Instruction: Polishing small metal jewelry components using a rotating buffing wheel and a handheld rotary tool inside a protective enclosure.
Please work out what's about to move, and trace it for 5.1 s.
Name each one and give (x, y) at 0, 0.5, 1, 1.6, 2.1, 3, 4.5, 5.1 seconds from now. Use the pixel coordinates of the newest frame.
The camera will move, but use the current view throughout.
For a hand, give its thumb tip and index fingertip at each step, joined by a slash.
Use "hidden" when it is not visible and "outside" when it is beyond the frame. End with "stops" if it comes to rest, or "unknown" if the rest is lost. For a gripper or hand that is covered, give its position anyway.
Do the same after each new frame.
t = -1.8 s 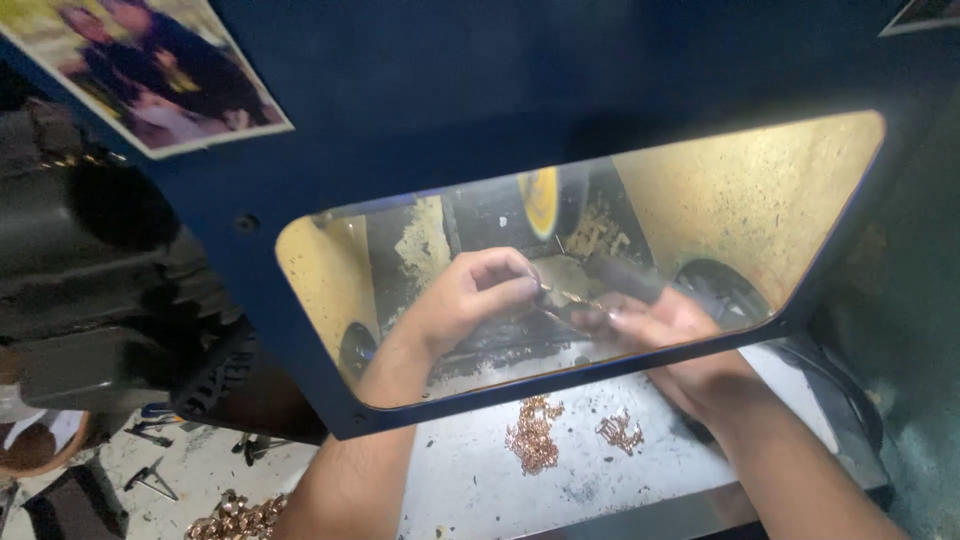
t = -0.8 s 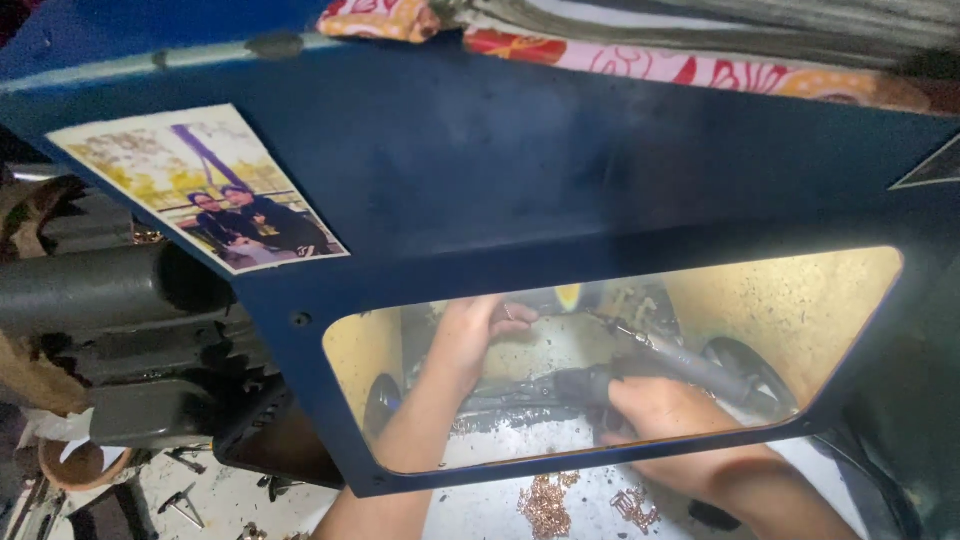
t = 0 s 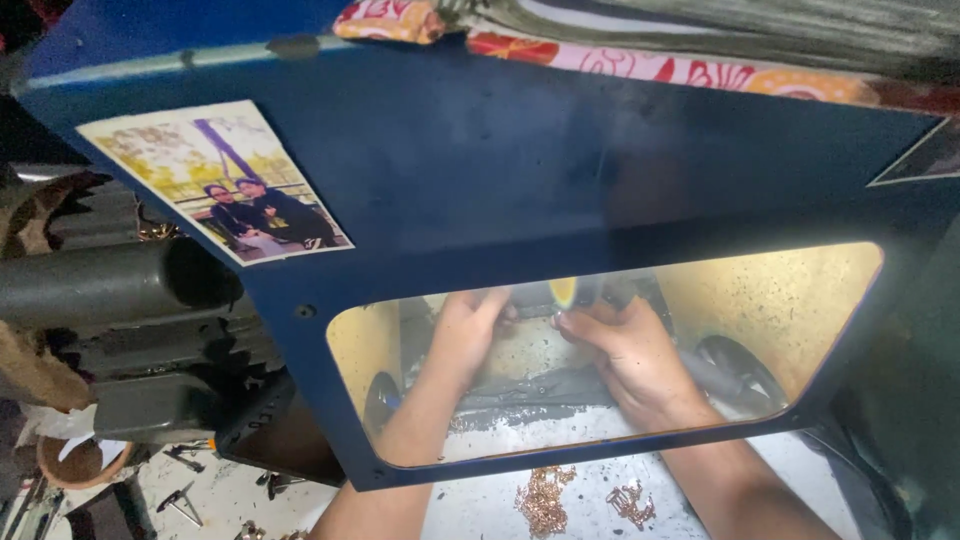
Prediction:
metal link bracelet: (534, 318) (550, 315) (559, 328) (547, 325) (559, 327) (549, 304) (547, 322) (558, 331)
dark cylindrical support block: (618, 291) (633, 292) (596, 324) (578, 333) (582, 334) (583, 307) (573, 338) (585, 334)
left hand: (514, 283)/(490, 284) (520, 298)/(487, 275) (550, 332)/(566, 331) (547, 316)/(546, 298) (548, 317)/(550, 298) (549, 294)/(553, 283) (553, 324)/(544, 302) (552, 326)/(552, 304)
right hand: (558, 323)/(572, 277) (588, 333)/(596, 273) (540, 341)/(555, 309) (550, 349)/(549, 346) (558, 346)/(545, 354) (564, 307)/(557, 332) (552, 348)/(530, 357) (559, 347)/(548, 342)

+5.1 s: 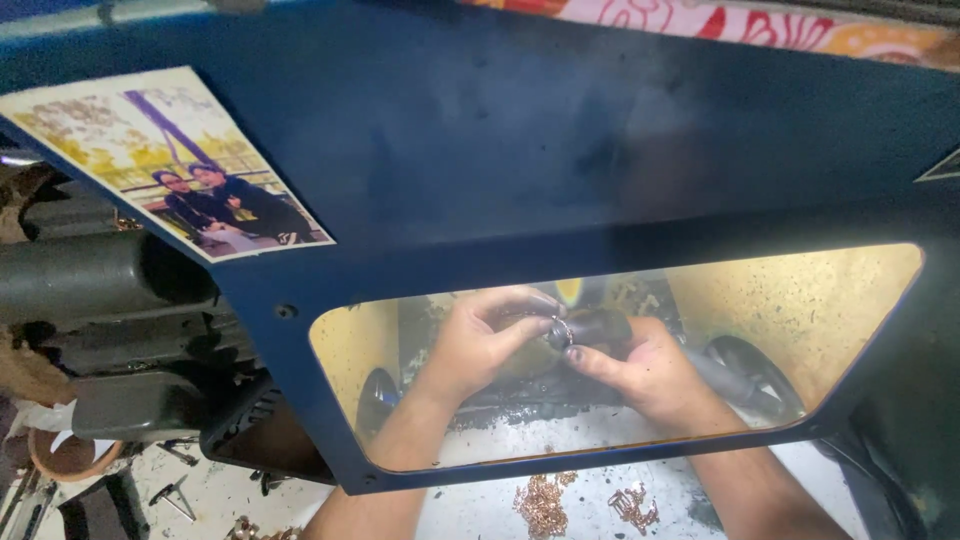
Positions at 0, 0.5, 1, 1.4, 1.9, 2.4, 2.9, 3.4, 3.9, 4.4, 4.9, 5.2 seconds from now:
metal link bracelet: (562, 327) (563, 310) (568, 315) (560, 322) (565, 308) (571, 316) (564, 319) (561, 303) (560, 310) (550, 297) (569, 322) (565, 323)
dark cylindrical support block: (591, 332) (601, 309) (602, 317) (588, 336) (604, 314) (600, 324) (594, 329) (602, 307) (594, 320) (585, 301) (591, 331) (588, 331)
left hand: (557, 322)/(557, 299) (555, 308)/(563, 295) (558, 315)/(570, 300) (548, 301)/(558, 298) (558, 309)/(568, 298) (557, 316)/(563, 298) (547, 304)/(557, 294) (550, 300)/(558, 283) (548, 304)/(561, 288) (537, 305)/(549, 285) (551, 310)/(560, 295) (549, 303)/(554, 288)
right hand: (564, 345)/(552, 338) (571, 306)/(563, 319) (565, 324)/(559, 327) (562, 356)/(549, 350) (575, 316)/(563, 320) (574, 339)/(566, 334) (574, 336)/(558, 342) (584, 309)/(562, 329) (581, 323)/(565, 350) (562, 308)/(542, 321) (589, 332)/(571, 367) (572, 344)/(560, 360)

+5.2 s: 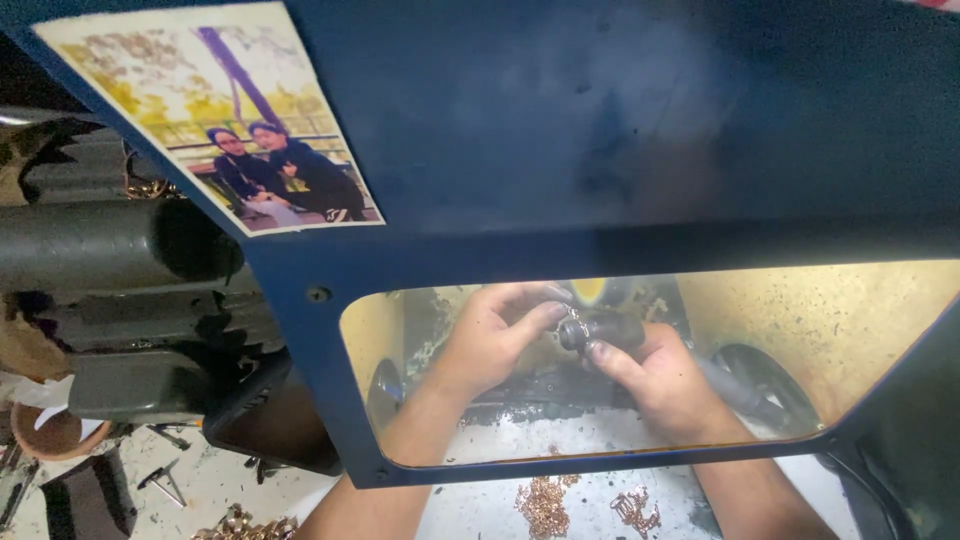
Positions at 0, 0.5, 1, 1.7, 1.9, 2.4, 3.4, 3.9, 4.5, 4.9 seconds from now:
metal link bracelet: (579, 322) (572, 298) (572, 319) (572, 302) (575, 301) (583, 322) (578, 311) (574, 311) (570, 303) (568, 317)
dark cylindrical support block: (602, 332) (613, 303) (600, 334) (610, 309) (613, 306) (607, 331) (618, 315) (611, 314) (606, 307) (594, 332)
right hand: (585, 344)/(571, 360) (591, 306)/(579, 308) (586, 351)/(571, 354) (589, 309)/(564, 326) (593, 309)/(570, 324) (590, 334)/(567, 365) (583, 320)/(575, 308) (579, 321)/(565, 305) (582, 309)/(560, 313) (589, 335)/(564, 352)

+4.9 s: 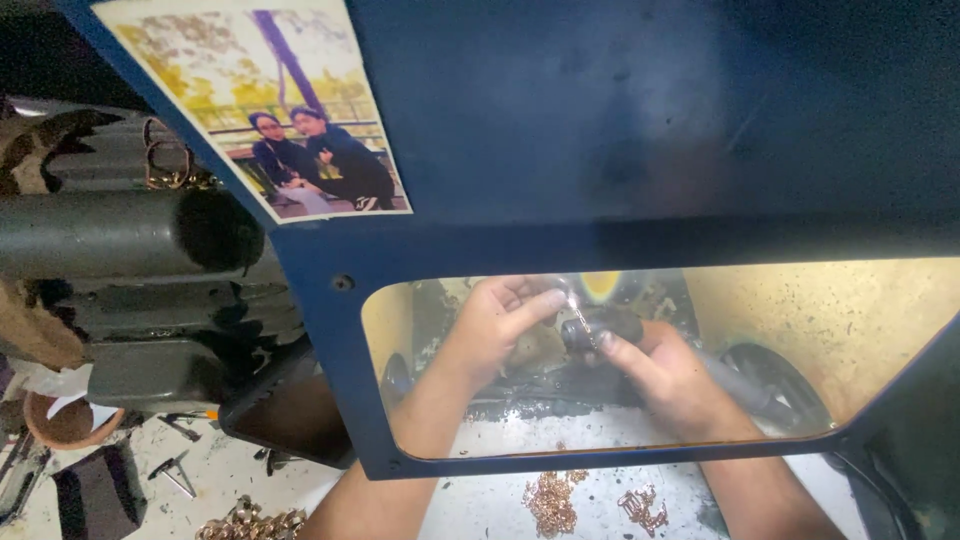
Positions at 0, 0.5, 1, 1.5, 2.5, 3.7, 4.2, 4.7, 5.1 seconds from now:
metal link bracelet: (579, 315) (582, 319) (584, 302) (593, 323) (579, 295) (597, 313) (584, 306) (599, 318) (591, 309)
dark cylindrical support block: (605, 330) (609, 331) (623, 303) (624, 331) (616, 302) (628, 320) (624, 306) (626, 323) (626, 313)
left hand: (572, 297)/(572, 282) (587, 301)/(578, 271) (580, 301)/(577, 283) (583, 312)/(594, 309) (572, 290)/(575, 275) (583, 310)/(589, 297) (577, 302)/(578, 286) (579, 307)/(588, 292) (575, 310)/(591, 291)
right hand: (600, 333)/(574, 349) (580, 344)/(560, 344) (591, 305)/(585, 295) (595, 336)/(577, 335) (591, 304)/(573, 322) (598, 329)/(582, 328) (595, 310)/(581, 300) (599, 329)/(579, 339) (605, 316)/(588, 324)

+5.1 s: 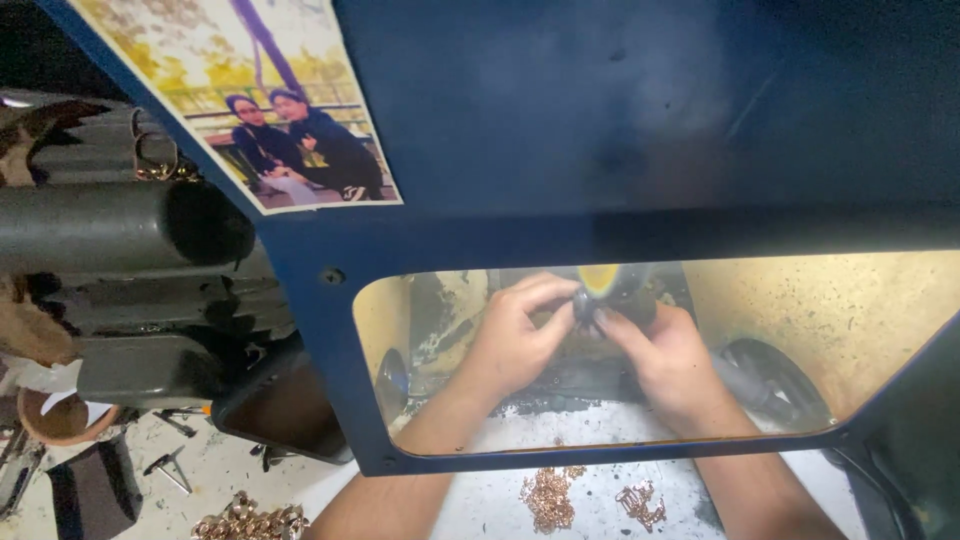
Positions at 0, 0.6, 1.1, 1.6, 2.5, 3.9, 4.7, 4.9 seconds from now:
metal link bracelet: (588, 303) (576, 297) (564, 283) (569, 296) (576, 318) (583, 322) (567, 310) (560, 307)
dark cylindrical support block: (624, 306) (619, 313) (608, 322) (623, 313) (643, 291) stops
left hand: (571, 304)/(588, 285) (567, 287)/(580, 279) (558, 287)/(567, 277) (563, 285)/(572, 276) (572, 305)/(582, 305) (586, 315)/(590, 293) (582, 307)/(583, 289) (569, 307)/(573, 288)
right hand: (603, 309)/(585, 318) (595, 323)/(575, 324) (582, 318)/(567, 327) (594, 318)/(584, 329) (593, 318)/(593, 286) (604, 321)/(606, 274) (595, 332)/(596, 272) (594, 331)/(598, 269)

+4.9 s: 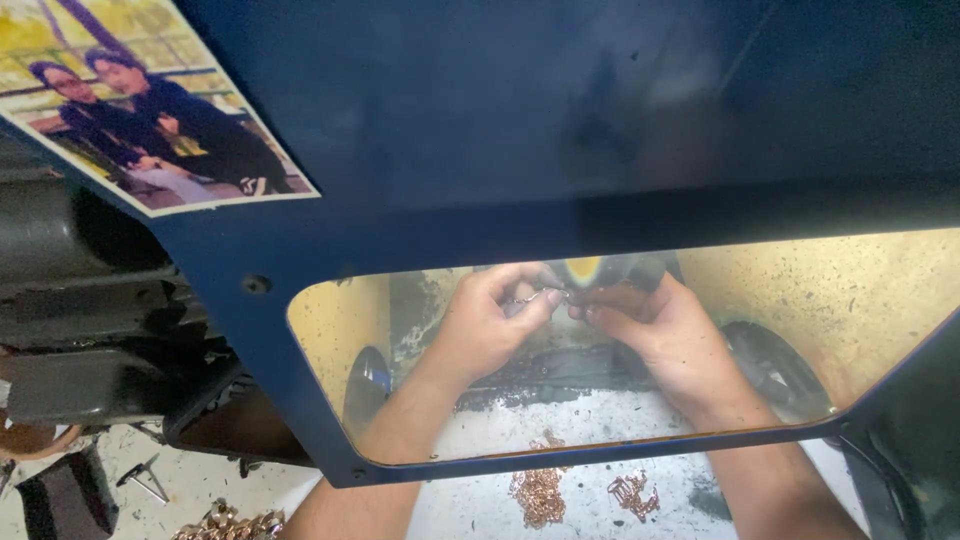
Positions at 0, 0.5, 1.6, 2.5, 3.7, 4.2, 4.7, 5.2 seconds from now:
metal link bracelet: (545, 297) (558, 301) (567, 304) (560, 300) (573, 292) (580, 302) (571, 303) (569, 309)
dark cylindrical support block: (638, 273) (634, 275) (646, 275) (611, 304) (675, 266) (663, 269) (670, 266) (675, 266)
left hand: (554, 297)/(557, 277) (568, 306)/(572, 284) (569, 306)/(572, 293) (560, 296)/(565, 291) (520, 298)/(524, 264) (576, 306)/(580, 290) (580, 310)/(580, 299) (580, 316)/(579, 302)
right hand: (580, 321)/(584, 255) (579, 317)/(590, 258) (584, 320)/(604, 267) (561, 316)/(586, 276) (618, 296)/(637, 254) (593, 315)/(605, 261) (600, 323)/(622, 235) (604, 324)/(630, 240)

